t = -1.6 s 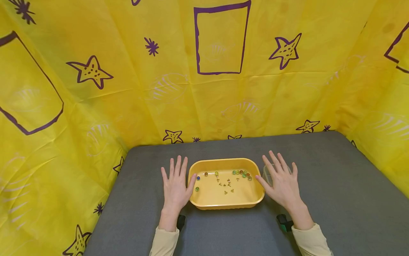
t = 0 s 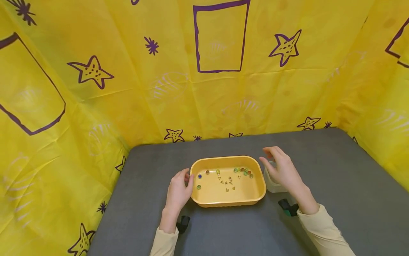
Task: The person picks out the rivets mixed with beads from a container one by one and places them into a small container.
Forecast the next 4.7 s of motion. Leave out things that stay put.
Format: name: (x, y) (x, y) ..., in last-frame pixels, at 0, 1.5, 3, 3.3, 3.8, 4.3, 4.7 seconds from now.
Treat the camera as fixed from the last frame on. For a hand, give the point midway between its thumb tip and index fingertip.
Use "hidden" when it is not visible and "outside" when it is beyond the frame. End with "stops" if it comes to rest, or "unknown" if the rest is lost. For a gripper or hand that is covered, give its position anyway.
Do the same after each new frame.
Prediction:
right hand: (261, 157) (239, 163) (236, 174) (236, 175) stops

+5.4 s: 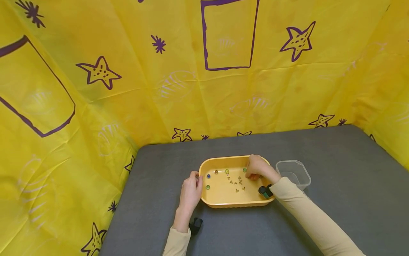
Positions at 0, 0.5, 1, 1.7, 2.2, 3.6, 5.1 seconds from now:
small brass rivet: (247, 177) (247, 177) (248, 176) (250, 172) (253, 170) (262, 165) (273, 166)
right hand: (247, 177) (248, 176) (248, 175) (250, 172) (252, 170) (262, 165) (274, 165)

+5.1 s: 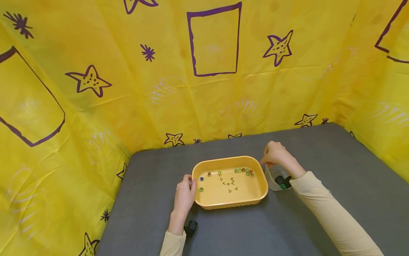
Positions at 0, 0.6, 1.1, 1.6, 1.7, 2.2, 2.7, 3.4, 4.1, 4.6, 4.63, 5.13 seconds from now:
small brass rivet: (261, 164) (265, 164) (269, 165) (270, 165) (270, 165) (272, 166) (271, 167) (272, 173) (272, 173) (272, 173) (272, 173) hidden
right hand: (263, 164) (267, 165) (269, 166) (270, 167) (271, 167) (273, 167) (274, 167) (271, 166) (264, 164) (256, 164) (256, 164) (250, 166)

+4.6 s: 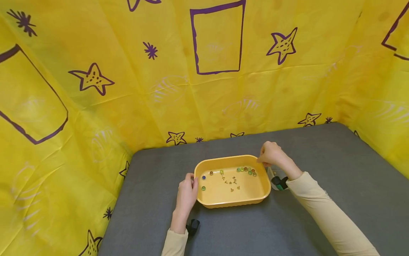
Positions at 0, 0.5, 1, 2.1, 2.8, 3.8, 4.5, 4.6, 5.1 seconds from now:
right hand: (258, 163) (252, 165) (246, 169) (240, 178) (238, 185) (237, 187) (239, 186) stops

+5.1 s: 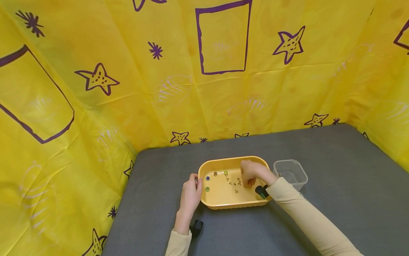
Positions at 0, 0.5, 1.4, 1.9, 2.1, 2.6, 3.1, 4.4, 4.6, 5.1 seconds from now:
small brass rivet: (245, 186) (247, 184) (253, 177) (256, 175) (258, 173) (261, 171) (266, 168) (277, 166) (278, 166) (281, 167)
right hand: (244, 185) (249, 179) (255, 176) (258, 173) (260, 171) (263, 170) (268, 169) (279, 167) (282, 166) (284, 167)

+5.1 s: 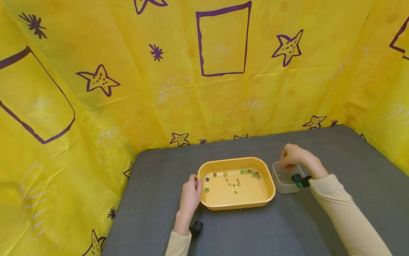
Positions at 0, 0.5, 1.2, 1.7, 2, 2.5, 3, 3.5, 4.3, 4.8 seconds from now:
small brass rivet: (281, 168) (282, 168) (282, 169) (283, 177) (283, 177) hidden hidden hidden hidden hidden
right hand: (283, 168) (283, 168) (283, 168) (281, 166) (279, 166) (273, 165) (266, 165) (260, 167) (251, 171) (246, 174)

